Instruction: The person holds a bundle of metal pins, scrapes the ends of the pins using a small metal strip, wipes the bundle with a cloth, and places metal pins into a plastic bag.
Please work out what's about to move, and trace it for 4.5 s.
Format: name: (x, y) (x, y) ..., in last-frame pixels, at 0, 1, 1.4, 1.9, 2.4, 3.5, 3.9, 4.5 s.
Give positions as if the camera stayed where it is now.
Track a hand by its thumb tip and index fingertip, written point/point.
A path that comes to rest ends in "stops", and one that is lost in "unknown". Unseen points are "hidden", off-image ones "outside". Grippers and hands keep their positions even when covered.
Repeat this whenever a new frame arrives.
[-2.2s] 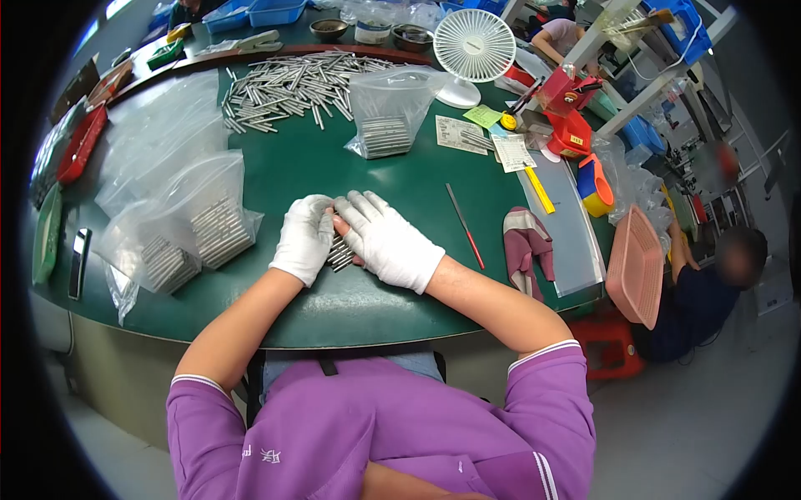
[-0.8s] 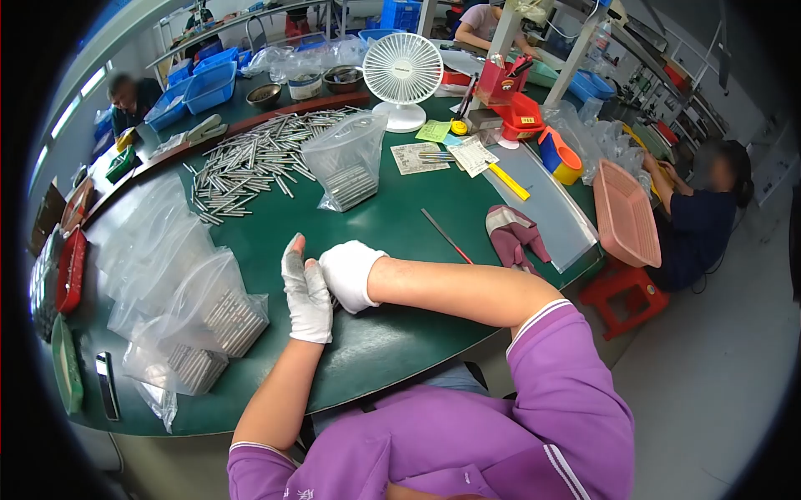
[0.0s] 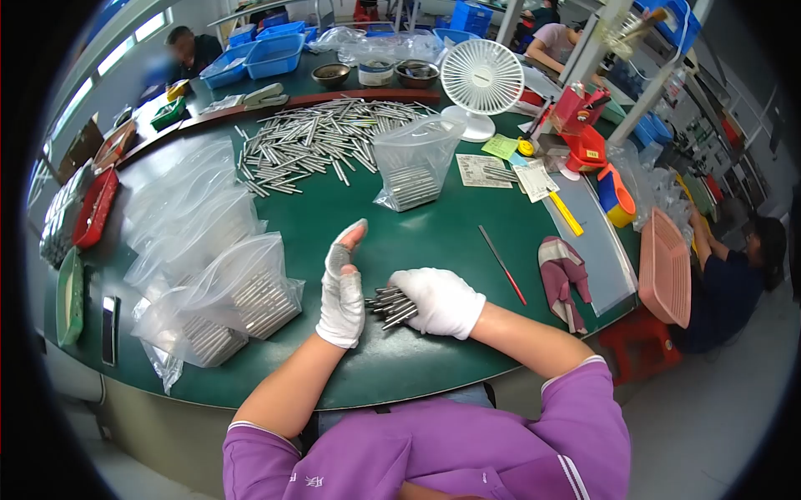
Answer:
bundle of metal pins: (393, 306) (417, 326) (415, 321) (414, 316) (415, 312) (402, 307) stops
left hand: (351, 269)/(357, 226) (430, 364)/(435, 275) (437, 359)/(427, 264) (438, 349)/(414, 255) (435, 338)/(424, 274) (427, 325)/(425, 297) (430, 329)/(423, 300) (430, 325)/(420, 302)
right hand: (401, 309)/(395, 288) (407, 358)/(381, 304) (403, 356)/(377, 310) (403, 345)/(377, 304) (405, 334)/(387, 308) (443, 292)/(445, 275) (426, 319)/(410, 297) (426, 311)/(418, 295)

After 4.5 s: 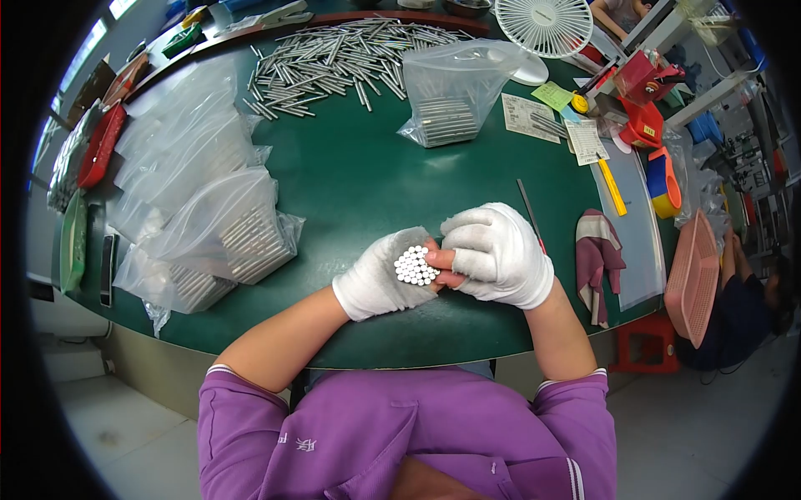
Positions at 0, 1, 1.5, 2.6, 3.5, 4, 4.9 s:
thin metal file with red handle: (532, 217) (532, 217) (532, 217) (532, 217) (532, 217) (524, 203) (503, 243)
right hand: (442, 278)/(435, 259) (520, 193)/(525, 181) (432, 294)/(419, 254) (428, 296)/(402, 264) (431, 311)/(404, 269) (525, 214)/(534, 209) (473, 263)/(429, 247)

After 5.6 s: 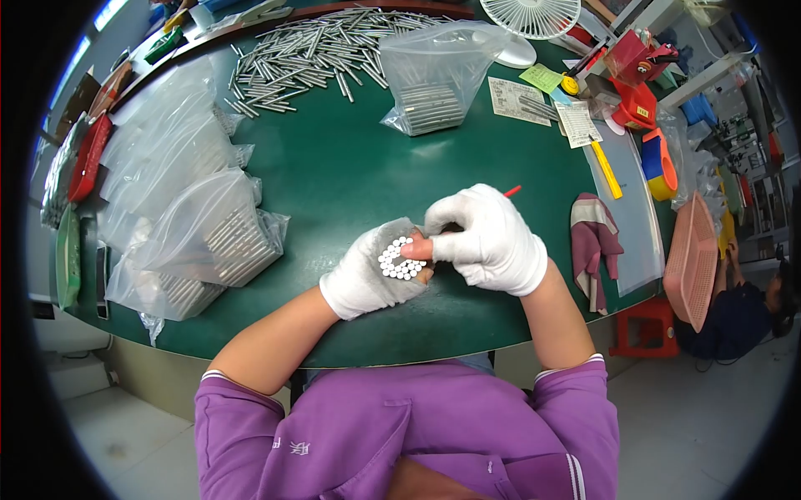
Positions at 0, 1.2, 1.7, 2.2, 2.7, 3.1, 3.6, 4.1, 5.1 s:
left hand: (427, 278)/(422, 247) (429, 277)/(423, 247) (432, 275)/(426, 248) (434, 277)/(427, 246) (419, 259)/(418, 238) (428, 278)/(422, 251) (431, 279)/(425, 248) (425, 272)/(415, 241) (430, 280)/(426, 250)
right hand: (449, 258)/(407, 247) (454, 250)/(417, 241) (435, 266)/(400, 262) (434, 265)/(406, 261) (459, 251)/(434, 236) (449, 265)/(407, 257) (469, 249)/(429, 242) (442, 266)/(409, 266) (463, 252)/(425, 242)

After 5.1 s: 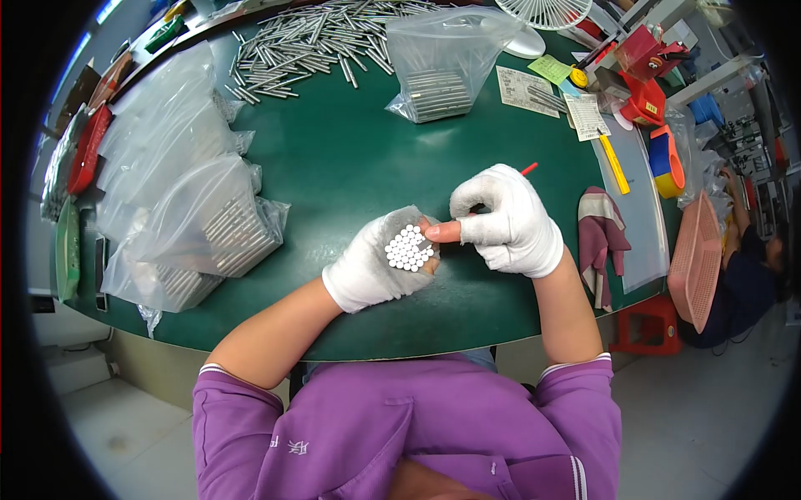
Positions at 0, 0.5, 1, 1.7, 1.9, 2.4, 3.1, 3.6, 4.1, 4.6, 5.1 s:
thin metal file with red handle: (481, 205) (469, 212) (462, 217) (470, 215) (467, 216) (493, 203) (479, 208) (471, 212) (462, 219) (460, 216) (478, 202)
right hand: (470, 243)/(431, 233) (446, 259)/(418, 258) (444, 264)/(410, 268) (454, 261)/(415, 262) (453, 265)/(417, 266) (486, 233)/(451, 225) (467, 249)/(442, 249) (463, 253)/(428, 253) (448, 262)/(408, 265) (441, 266)/(400, 262) (468, 242)/(442, 237)

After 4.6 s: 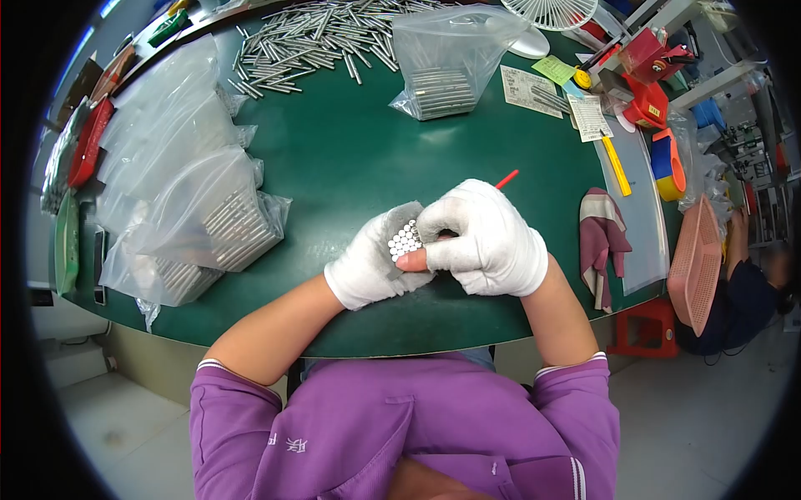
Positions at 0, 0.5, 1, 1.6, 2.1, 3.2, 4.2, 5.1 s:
thin metal file with red handle: (463, 214) (481, 200) (476, 198) (481, 193) (463, 206) (481, 202) (469, 209) (467, 202)
right hand: (443, 263)/(402, 258) (470, 239)/(445, 234) (466, 238)/(429, 226) (474, 234)/(439, 220) (442, 253)/(418, 253) (474, 237)/(442, 236) (453, 253)/(418, 252) (453, 251)/(422, 244)

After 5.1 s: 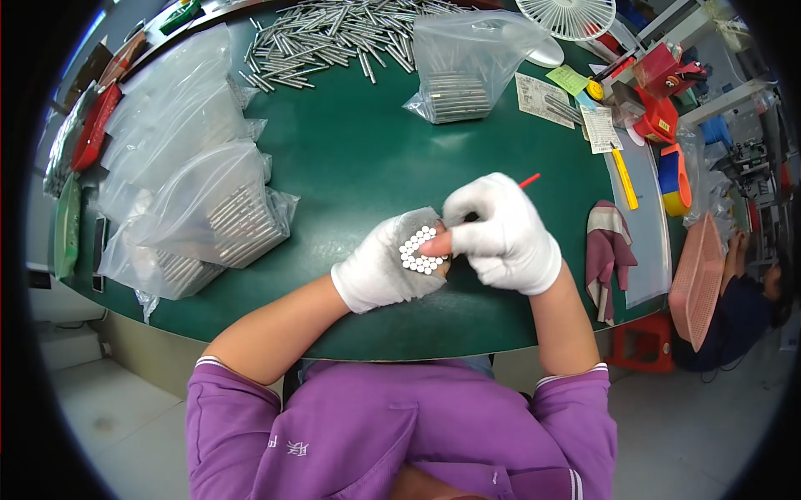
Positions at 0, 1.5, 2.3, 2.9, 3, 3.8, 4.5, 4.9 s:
thin metal file with red handle: (481, 210) (489, 203) (490, 201) (511, 193) (511, 192) (485, 203) (416, 239) (412, 244)
left hand: (442, 268)/(441, 237) (441, 275)/(449, 239) (445, 274)/(448, 241) (446, 274)/(454, 245) (446, 271)/(456, 245) (441, 281)/(455, 240) (439, 282)/(457, 231) (436, 275)/(452, 234)
right hand: (464, 259)/(434, 251) (472, 245)/(440, 233) (467, 241)/(444, 226) (498, 214)/(478, 207) (502, 214)/(485, 205) (496, 225)/(453, 199) (461, 234)/(410, 234) (455, 232)/(410, 236)

